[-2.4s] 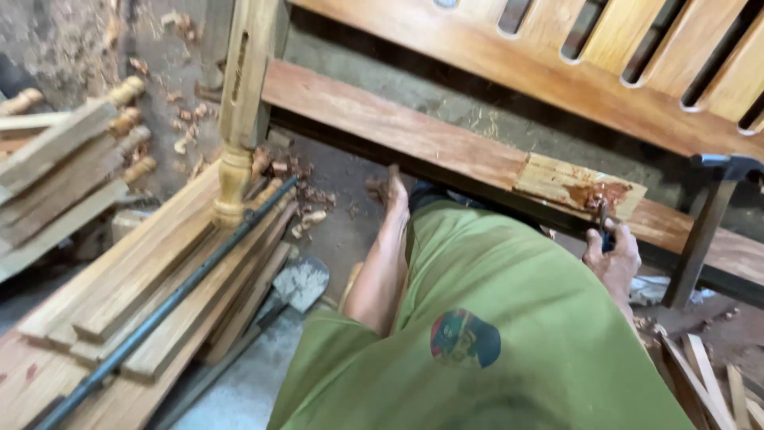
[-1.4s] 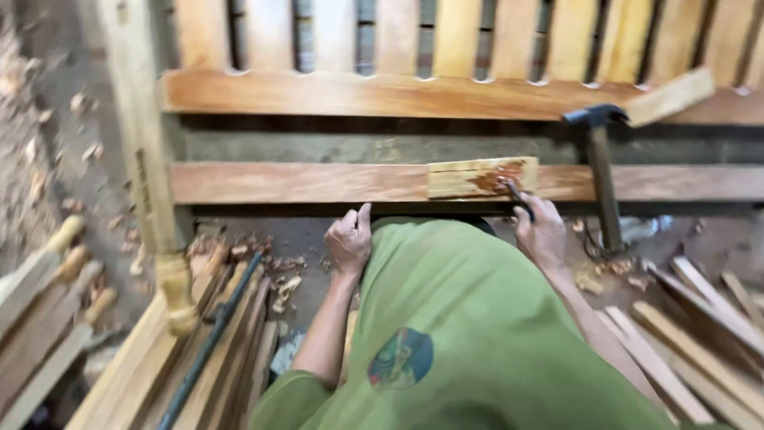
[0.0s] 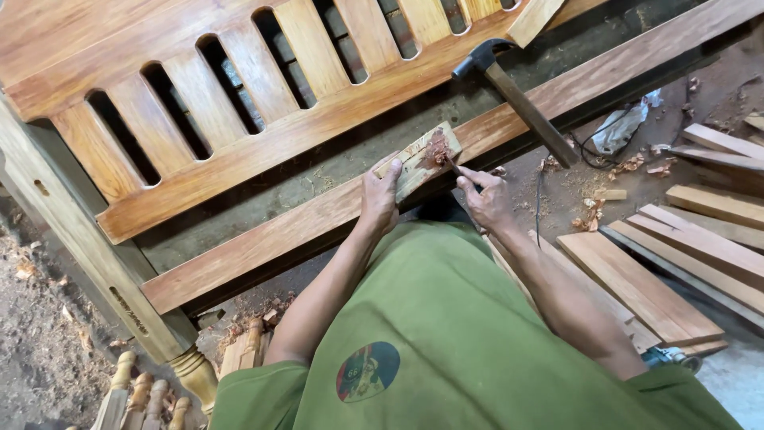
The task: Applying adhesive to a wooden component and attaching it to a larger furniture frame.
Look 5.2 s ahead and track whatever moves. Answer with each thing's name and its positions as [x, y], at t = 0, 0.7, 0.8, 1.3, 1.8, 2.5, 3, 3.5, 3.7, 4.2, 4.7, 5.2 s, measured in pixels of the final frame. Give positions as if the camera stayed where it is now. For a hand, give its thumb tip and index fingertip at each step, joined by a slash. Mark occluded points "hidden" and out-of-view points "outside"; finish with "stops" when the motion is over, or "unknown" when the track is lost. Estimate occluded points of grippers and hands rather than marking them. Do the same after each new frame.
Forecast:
blue-handled chisel: [462, 174] [467, 167] [456, 175] [460, 167] [466, 160] [464, 165] [455, 176] [459, 169] [464, 163] [469, 160] [451, 172] [453, 164]
left hand: [401, 161]/[400, 154] [391, 174]/[390, 170] [394, 176]/[393, 169] [401, 165]/[400, 159] [403, 167]/[400, 152] [397, 172]/[394, 156] [393, 178]/[390, 165] [394, 174]/[391, 163] [397, 174]/[395, 161] [401, 169]/[399, 154] stops

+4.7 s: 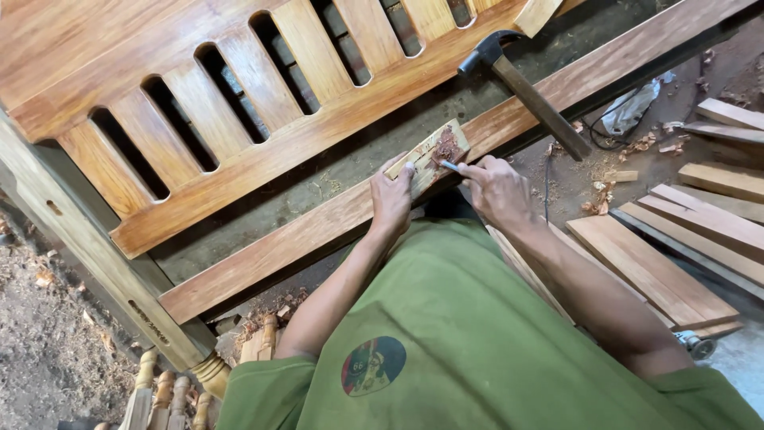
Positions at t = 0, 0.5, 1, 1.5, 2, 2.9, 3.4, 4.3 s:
blue-handled chisel: [460, 170] [462, 161] [479, 166] [473, 173] [461, 183] [474, 173] [482, 159] [475, 166]
right hand: [470, 177]/[466, 174] [472, 172]/[465, 163] [476, 175]/[470, 165] [471, 179]/[467, 168] [456, 186]/[454, 175] [469, 178]/[467, 167] [477, 171]/[477, 163] [475, 176]/[472, 169]

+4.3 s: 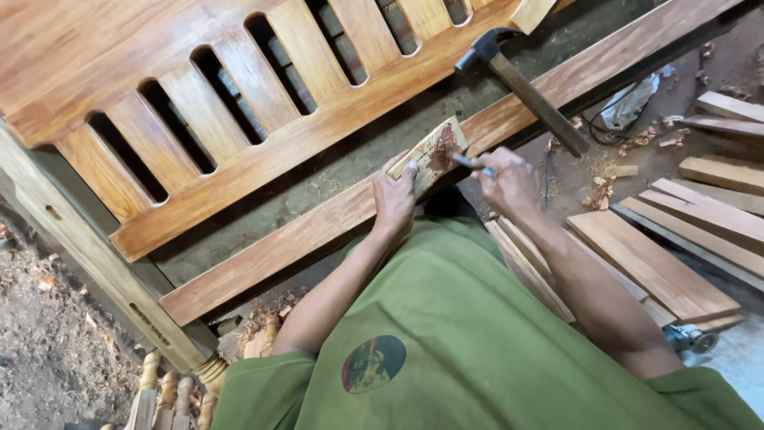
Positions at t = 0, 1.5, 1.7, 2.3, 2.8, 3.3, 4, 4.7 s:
left hand: [414, 171]/[409, 152] [431, 175]/[429, 156] [431, 178]/[428, 159] [432, 176]/[428, 157] [417, 175]/[413, 157] [415, 173]/[412, 156] [414, 173]/[410, 155] [410, 176]/[405, 158]
right hand: [474, 175]/[470, 168] [485, 170]/[480, 168] [488, 161]/[486, 163] [481, 175]/[474, 172] [476, 170]/[476, 162] [471, 174]/[470, 171] [469, 171]/[467, 169] [475, 169]/[468, 169]

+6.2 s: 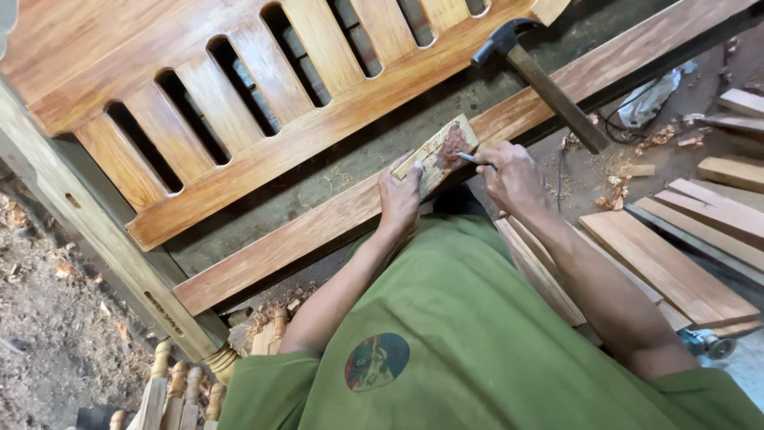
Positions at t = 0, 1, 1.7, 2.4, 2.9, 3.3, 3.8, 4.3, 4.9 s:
blue-handled chisel: [476, 161] [481, 157] [472, 178] [490, 159] [487, 159] [474, 169] [487, 155] [477, 169] [474, 160]
left hand: [419, 166]/[414, 148] [418, 162]/[413, 145] [417, 161]/[413, 149] [415, 169]/[409, 158] [413, 168]/[407, 157] [417, 168]/[412, 156] [415, 171]/[410, 159] [415, 161]/[409, 163] [412, 163]/[405, 167]

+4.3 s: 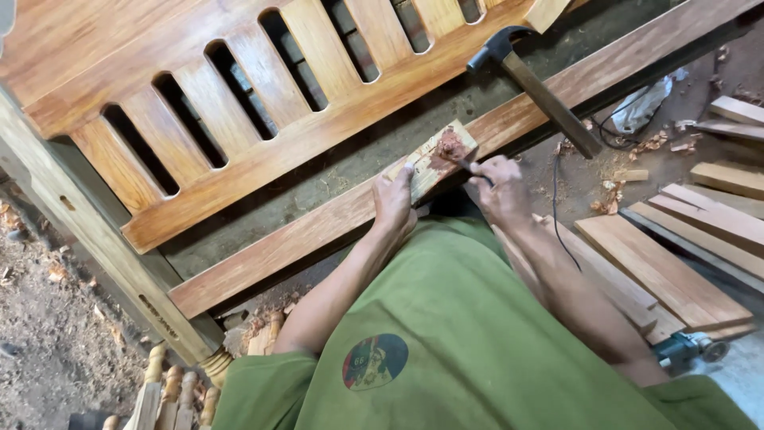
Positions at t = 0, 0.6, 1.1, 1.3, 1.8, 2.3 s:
small wooden board with reddish adhesive: [431, 160] [429, 158] [427, 157] [434, 149] [438, 143] [443, 130]
blue-handled chisel: [473, 171] [470, 161] [479, 178] [479, 160] [485, 157] [484, 156]
left hand: [411, 162]/[404, 165] [408, 165]/[401, 169] [405, 155]/[401, 162] [404, 151]/[400, 158] [397, 153]/[396, 160] [396, 151]/[398, 153]
right hand: [471, 172]/[472, 164] [467, 167]/[465, 158] [476, 165]/[470, 158] [474, 164]/[475, 156] [473, 161]/[481, 154] [486, 133]/[478, 140]

